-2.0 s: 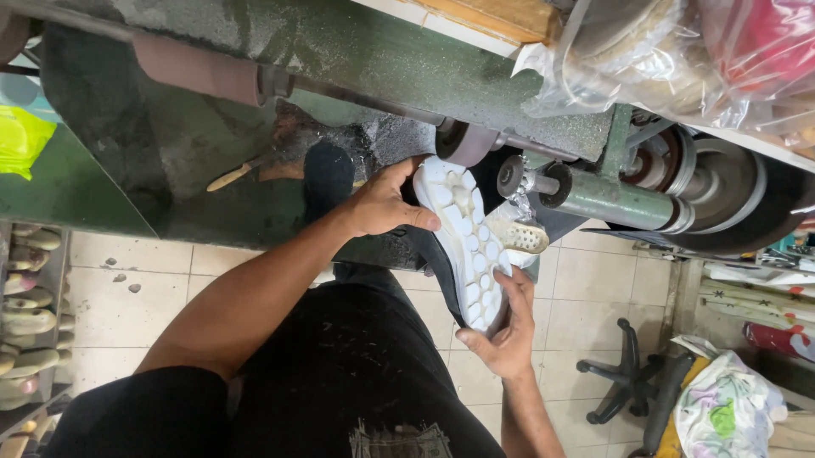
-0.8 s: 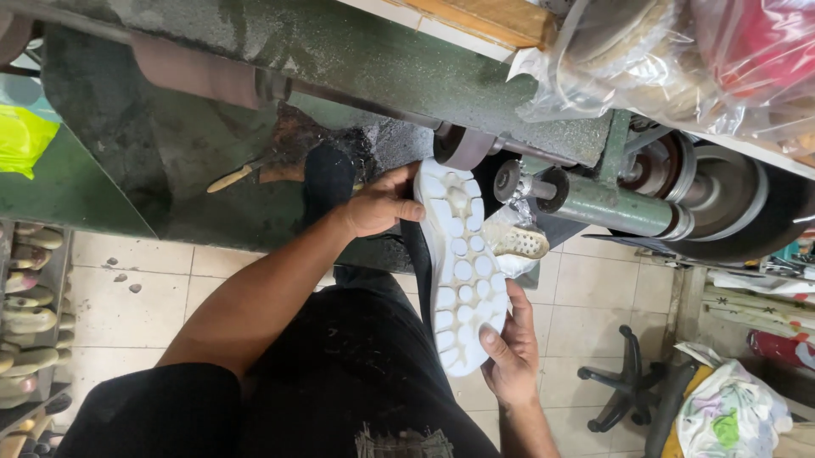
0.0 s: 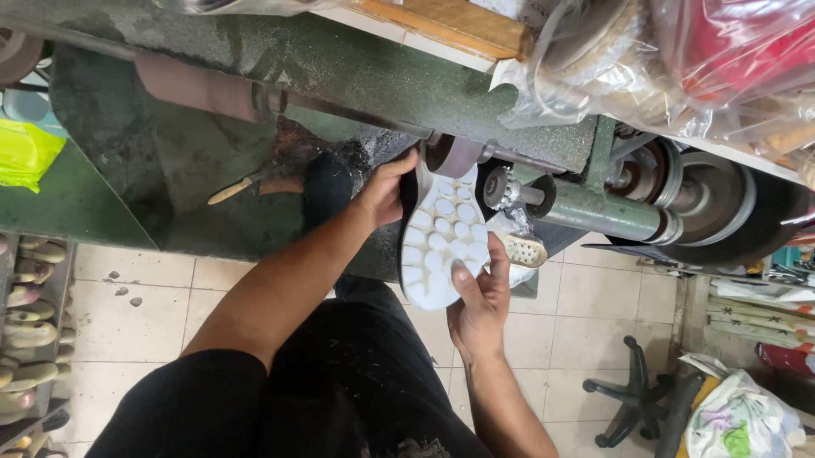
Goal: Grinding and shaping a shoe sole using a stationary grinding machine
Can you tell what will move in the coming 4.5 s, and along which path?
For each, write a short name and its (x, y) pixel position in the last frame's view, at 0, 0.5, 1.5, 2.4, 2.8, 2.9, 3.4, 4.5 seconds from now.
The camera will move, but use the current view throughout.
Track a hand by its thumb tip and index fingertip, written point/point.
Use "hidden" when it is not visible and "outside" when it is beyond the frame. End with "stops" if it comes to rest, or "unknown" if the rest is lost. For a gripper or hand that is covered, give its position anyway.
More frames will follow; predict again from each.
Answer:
black sneaker with white sole: (442, 229) (444, 267) (425, 267) (393, 245) (396, 231) (397, 225) (399, 237) (401, 258)
left hand: (420, 151)/(438, 154) (418, 181)/(428, 165) (398, 240)/(412, 207) (367, 275)/(373, 213) (375, 260)/(368, 203) (381, 251)/(373, 196) (381, 270)/(370, 209) (382, 302)/(374, 236)
right hand: (463, 269)/(487, 235) (463, 332)/(492, 283) (417, 347)/(462, 303) (467, 190)/(433, 173) (447, 171)/(415, 163) (436, 164)/(409, 159) (437, 172)/(410, 166) (455, 192)/(424, 181)

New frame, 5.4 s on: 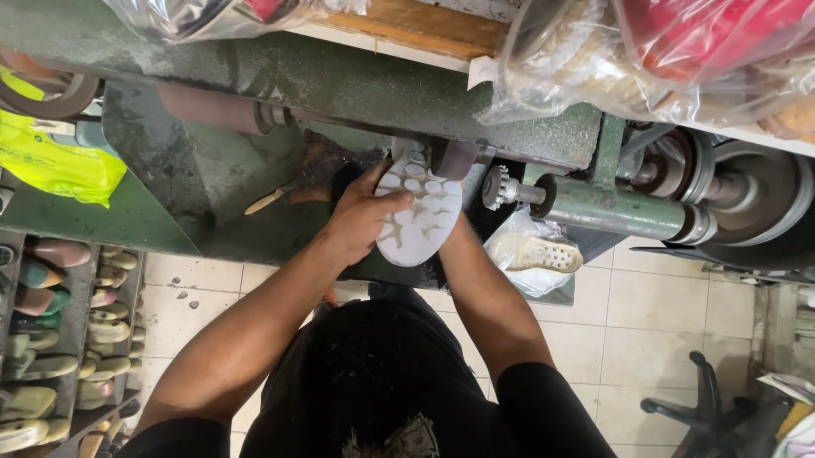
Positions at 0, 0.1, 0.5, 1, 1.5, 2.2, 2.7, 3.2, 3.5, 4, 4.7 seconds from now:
black sneaker with white sole: (418, 204) (416, 212) (416, 242) (413, 214) (386, 267) (416, 269) (456, 222) (452, 216) stops
left hand: (422, 202)/(404, 160) (419, 212)/(402, 167) (405, 268)/(388, 206) (410, 215)/(394, 167) (333, 257)/(364, 218) (385, 222)/(423, 214) (412, 174)/(448, 180) (414, 154)/(440, 167) stops
right hand: (460, 166)/(434, 155) (472, 184)/(448, 172) (474, 219)/(454, 204) (462, 171)/(444, 154) (468, 272)/(461, 201) (440, 335)/(453, 286) (482, 263)/(487, 229) (473, 232)/(472, 213) stops

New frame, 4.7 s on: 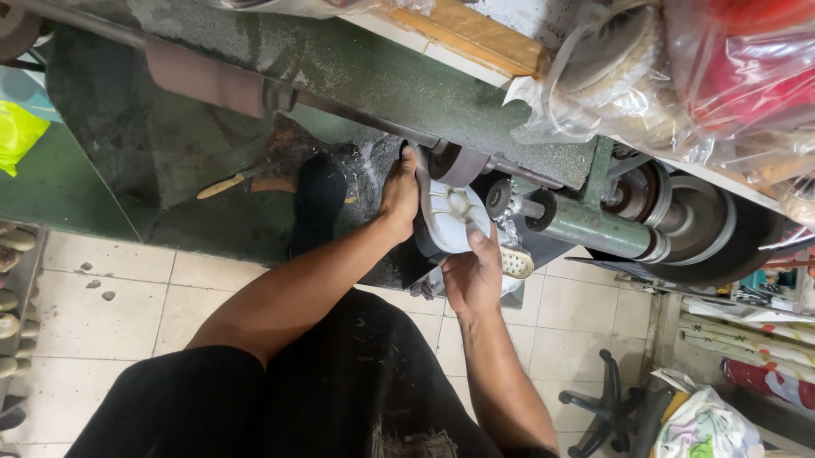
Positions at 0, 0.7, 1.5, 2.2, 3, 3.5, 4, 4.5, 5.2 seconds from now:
black sneaker with white sole: (448, 209) (447, 231) (449, 207) (452, 249) (422, 201) (428, 247) (424, 255) (408, 263) (197, 203)
left hand: (412, 146)/(426, 161) (411, 171)/(431, 183) (419, 155)/(431, 163) (420, 194)/(430, 196) (399, 155)/(415, 158) (399, 231)/(409, 197) (396, 249)/(403, 212) (380, 270)/(391, 219) (155, 175)/(184, 151)
right hand: (475, 226)/(470, 209) (470, 286)/(476, 246) (476, 209)/(463, 192) (462, 316)/(480, 268) (440, 238)/(452, 204) (450, 339)/(465, 269) (441, 357)/(457, 281) (432, 372)/(445, 289) (213, 302)/(236, 211)

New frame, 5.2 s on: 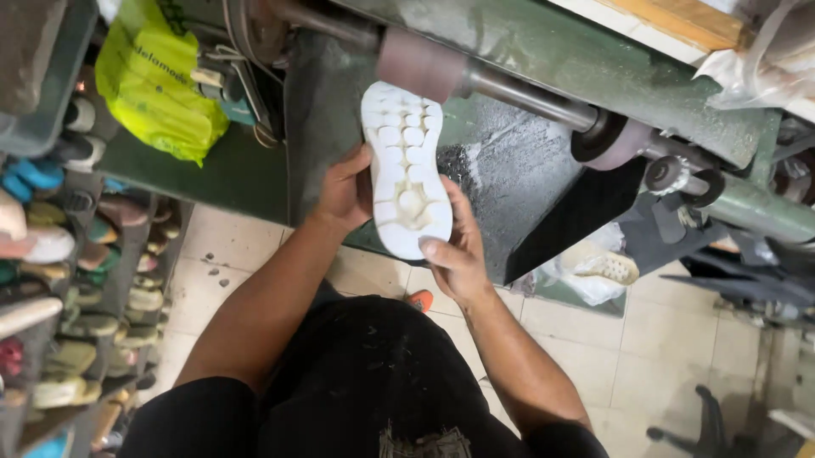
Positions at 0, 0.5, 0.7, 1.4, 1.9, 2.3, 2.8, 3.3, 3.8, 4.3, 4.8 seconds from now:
black sneaker with white sole: (406, 169) (373, 118) (378, 111) (374, 115) (378, 116) (388, 112) (395, 111) (397, 115) (373, 157) (346, 191) (353, 154)
left hand: (372, 147)/(391, 130) (358, 79)/(376, 73) (361, 69)/(379, 67) (354, 69)/(373, 74) (356, 72)/(373, 75) (368, 62)/(380, 64) (369, 72)/(380, 75) (373, 73)/(387, 73) (275, 99)/(350, 115) (301, 211)/(330, 191) (312, 163)/(343, 118)
right hand: (425, 246)/(436, 176) (372, 155)/(405, 116) (378, 133)/(408, 101) (375, 155)/(408, 121) (379, 161)/(412, 125) (397, 125)/(418, 103) (404, 116)/(420, 102) (407, 113)/(420, 103) (446, 201)/(421, 148) (435, 128)/(402, 136) (426, 97)/(397, 87)

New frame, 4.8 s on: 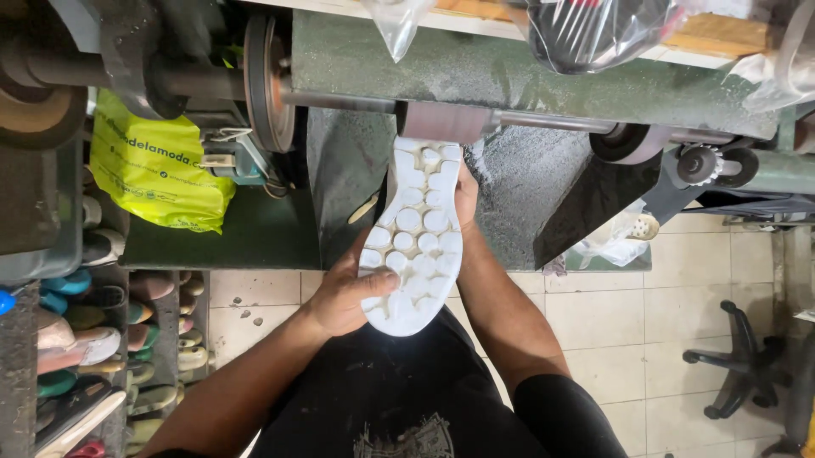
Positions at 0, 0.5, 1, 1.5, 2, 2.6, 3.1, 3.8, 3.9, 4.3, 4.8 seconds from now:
black sneaker with white sole: (415, 234) (419, 231) (415, 237) (423, 214) (419, 196) (421, 229) (421, 247) (427, 198) (427, 190) (427, 171) (408, 236)
left hand: (400, 273)/(409, 216) (410, 274)/(412, 213) (399, 291)/(398, 222) (420, 240)/(418, 178) (414, 213)/(411, 162) (417, 275)/(416, 204) (405, 314)/(409, 237) (425, 213)/(424, 159) (426, 200)/(423, 148) (421, 175)/(417, 134) (377, 275)/(394, 218)
right hand: (460, 152)/(427, 145) (463, 164)/(434, 154) (480, 208)/(455, 192) (482, 215)/(460, 193) (489, 220)/(468, 190) (482, 237)/(466, 199) (484, 248)/(471, 202) (499, 251)/(490, 194) (502, 249)/(494, 189) (505, 206)/(499, 130) (501, 258)/(499, 172)

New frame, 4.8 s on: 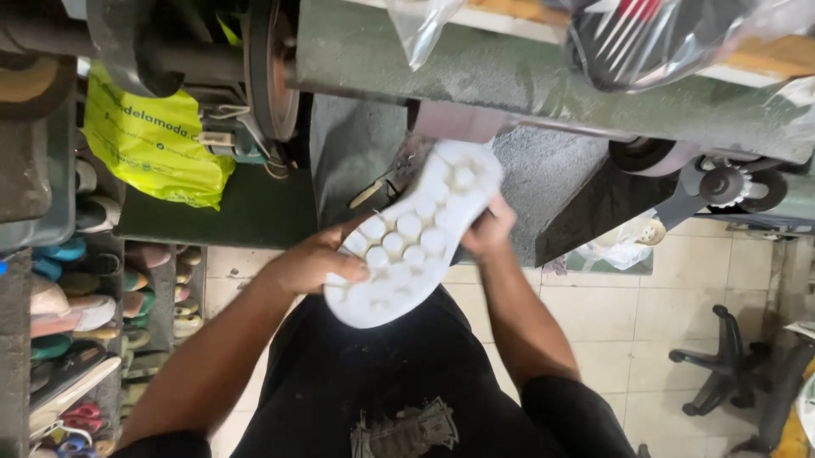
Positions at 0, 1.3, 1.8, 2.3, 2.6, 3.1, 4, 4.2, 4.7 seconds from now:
black sneaker with white sole: (413, 235) (449, 196) (446, 290) (606, 324) (735, 317) outside outside outside outside
left hand: (377, 277)/(399, 216) (398, 135)/(430, 131) (398, 229)/(449, 209) (608, 373)/(639, 287) (725, 352)/(760, 285) outside outside outside (804, 234)/(807, 222)
right hand: (508, 265)/(514, 173) (428, 246)/(481, 223) (430, 376)/(487, 370) (558, 373)/(620, 344) (687, 355)/(754, 322) (794, 307)/outside outside outside outside

